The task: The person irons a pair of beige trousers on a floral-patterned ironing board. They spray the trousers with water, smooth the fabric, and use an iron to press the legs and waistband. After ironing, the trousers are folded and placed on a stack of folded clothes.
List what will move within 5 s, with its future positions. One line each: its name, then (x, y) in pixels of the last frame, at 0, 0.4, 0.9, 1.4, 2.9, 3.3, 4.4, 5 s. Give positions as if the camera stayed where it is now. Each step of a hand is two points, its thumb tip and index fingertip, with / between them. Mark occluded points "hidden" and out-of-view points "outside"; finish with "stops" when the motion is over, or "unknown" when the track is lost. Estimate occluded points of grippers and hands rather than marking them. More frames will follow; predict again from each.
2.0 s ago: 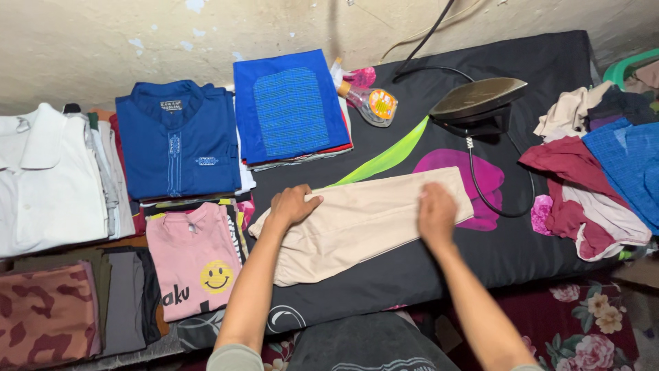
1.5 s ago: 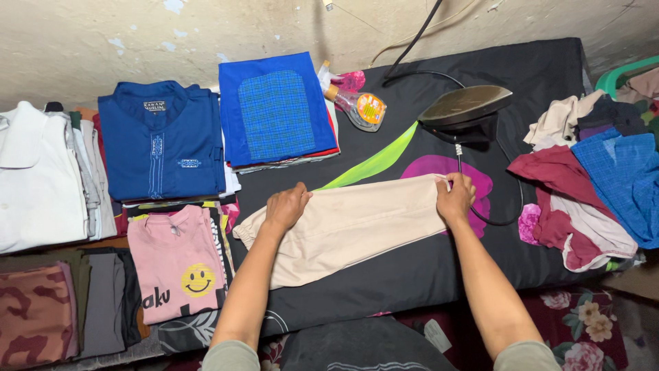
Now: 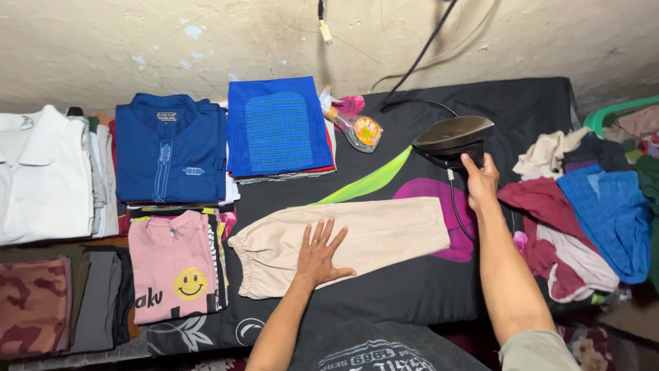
black corded iron: (454, 141) (408, 211) (443, 220) (425, 224) (291, 227) (371, 234) (303, 268) (292, 249)
left hand: (355, 276)/(345, 227) (355, 264)/(328, 226) (351, 270)/(331, 224) (326, 248)/(308, 219) (254, 238)/(241, 238) (253, 248)/(235, 251) (254, 256)/(249, 264) (255, 256)/(249, 263)
right hand: (463, 156)/(471, 150) (398, 215)/(416, 205) (438, 198)/(458, 201) (417, 225)/(434, 215) (287, 233)/(303, 217) (372, 238)/(387, 223) (301, 285)/(316, 268) (286, 257)/(305, 245)

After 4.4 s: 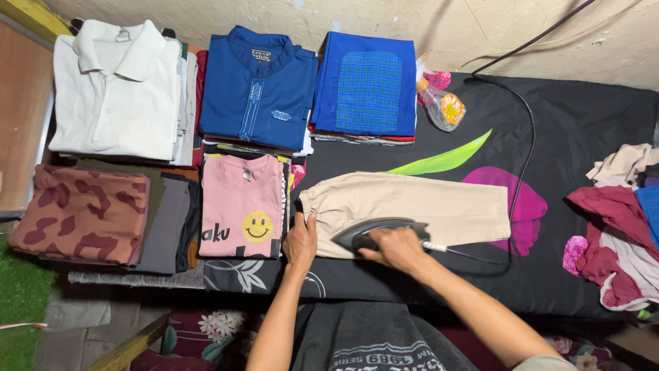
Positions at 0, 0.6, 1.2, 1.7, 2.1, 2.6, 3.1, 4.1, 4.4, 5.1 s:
beige trousers: (396, 208) (401, 207) (397, 220) (400, 222) (400, 222) (400, 222) (400, 222) (401, 234) (429, 190) (409, 205)
black corded iron: (378, 236) (368, 216) (438, 213) (392, 197) (478, 219) (538, 210) (573, 196) (571, 188) stops
left hand: (315, 215)/(306, 223) (314, 216)/(305, 222) (327, 218)/(316, 205) (362, 212)/(356, 198) (391, 207)/(379, 179) (389, 207)/(377, 179) (363, 191)/(357, 170) (340, 218)/(338, 207) (320, 195)/(342, 184) (325, 237)/(337, 213)
right hand: (363, 252)/(377, 239) (351, 222)/(369, 215) (425, 210)/(444, 203) (377, 193)/(393, 190) (473, 206)/(490, 208) (552, 195)/(562, 214) (561, 210)/(563, 211) (490, 207)/(487, 202) (540, 224)/(540, 218) (533, 231)/(549, 224)

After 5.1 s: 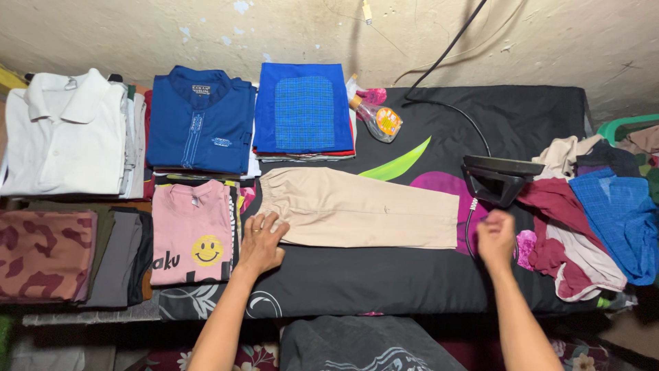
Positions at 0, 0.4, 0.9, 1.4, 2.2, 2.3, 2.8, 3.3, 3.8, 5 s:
beige trousers: (355, 210) (356, 209) (349, 208) (342, 210) (342, 210) (350, 210) (351, 217) (353, 220) (351, 206) (352, 208)
black corded iron: (499, 177) (489, 160) (384, 217) (367, 207) (363, 207) (377, 208) (320, 185) (307, 181) (379, 213) (360, 234)
left hand: (277, 248)/(286, 224) (261, 197)/(250, 198) (283, 205)/(264, 203) (272, 190)/(263, 195) (269, 185)/(260, 184) (270, 183)/(261, 186) (265, 179)/(260, 180) (276, 196)/(265, 187) (272, 212)/(252, 203) (260, 219)/(254, 216)
right hand: (478, 224)/(491, 215) (481, 169)/(490, 177) (370, 222)/(385, 208) (357, 213)/(369, 199) (354, 213)/(367, 196) (365, 210)/(381, 195) (310, 187)/(323, 172) (295, 179)/(307, 161) (368, 222)/(380, 206) (351, 246)/(359, 227)

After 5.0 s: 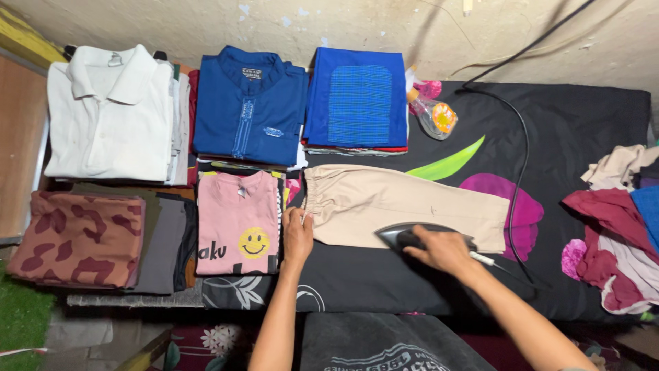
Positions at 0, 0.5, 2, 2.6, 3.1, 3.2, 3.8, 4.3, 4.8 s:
black corded iron: (417, 239) (436, 226) (470, 204) (404, 211) (371, 213) (355, 209) (492, 230) (541, 208) (554, 206)
left hand: (311, 217)/(304, 213) (371, 216)/(366, 199) (383, 189)/(379, 167) (320, 198)/(298, 189) (311, 194)/(305, 195) (311, 195)/(305, 195) (348, 202)/(336, 179) (410, 235)/(405, 207) (410, 234)/(405, 206)
right hand: (408, 251)/(416, 232) (425, 228)/(444, 217) (461, 204)/(473, 186) (396, 221)/(402, 202) (356, 218)/(366, 200) (341, 213)/(352, 197) (489, 220)/(513, 213) (558, 192)/(575, 198) (547, 221)/(556, 221)

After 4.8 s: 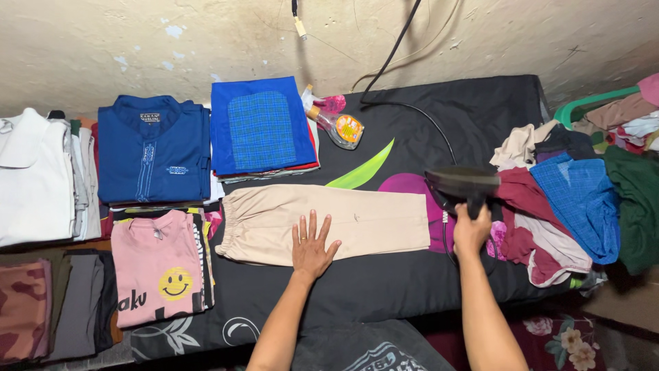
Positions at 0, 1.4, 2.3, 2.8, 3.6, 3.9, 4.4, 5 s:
beige trousers: (325, 223) (319, 223) (301, 227) (298, 237) (290, 222) (289, 219) (304, 214) (311, 221)
black corded iron: (463, 190) (380, 235) (367, 223) (322, 213) (374, 228) (328, 240) (322, 241) (376, 236)
left hand: (338, 242)/(327, 216) (278, 215)/(286, 209) (221, 260)/(224, 234) (214, 302)/(218, 267) (183, 212)/(207, 190) (212, 153)/(240, 141) (226, 130)/(257, 121) (272, 165)/(296, 158)
right hand: (460, 205)/(469, 203) (372, 239)/(380, 226) (357, 226)/(364, 212) (307, 212)/(315, 196) (367, 234)/(371, 216) (319, 252)/(319, 234) (291, 267)/(299, 250) (372, 239)/(383, 225)

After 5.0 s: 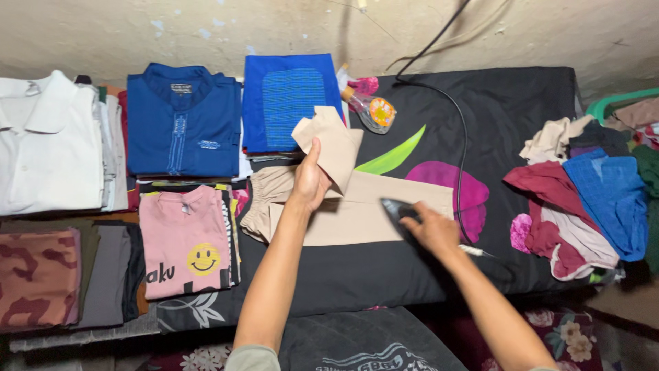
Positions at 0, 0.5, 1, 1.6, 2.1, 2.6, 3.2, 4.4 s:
beige trousers: (342, 201) (358, 203) (353, 208) (350, 210) (347, 210) (348, 207) (350, 208) (322, 203)
black corded iron: (407, 220) (482, 207) (494, 135) (479, 141) stops
left hand: (315, 140)/(336, 135) (387, 171)/(404, 169) (413, 202)/(410, 190) (439, 243)/(435, 223) (357, 234)/(357, 216) (310, 244)/(322, 224) (318, 249)/(307, 216) (341, 205)/(341, 204)
right hand: (402, 222)/(413, 209) (479, 190)/(500, 187) (494, 147)/(508, 147) (459, 184)/(474, 185) (442, 214)/(452, 217) (446, 226)/(454, 233) (444, 222)/(465, 222) (372, 242)/(396, 213)

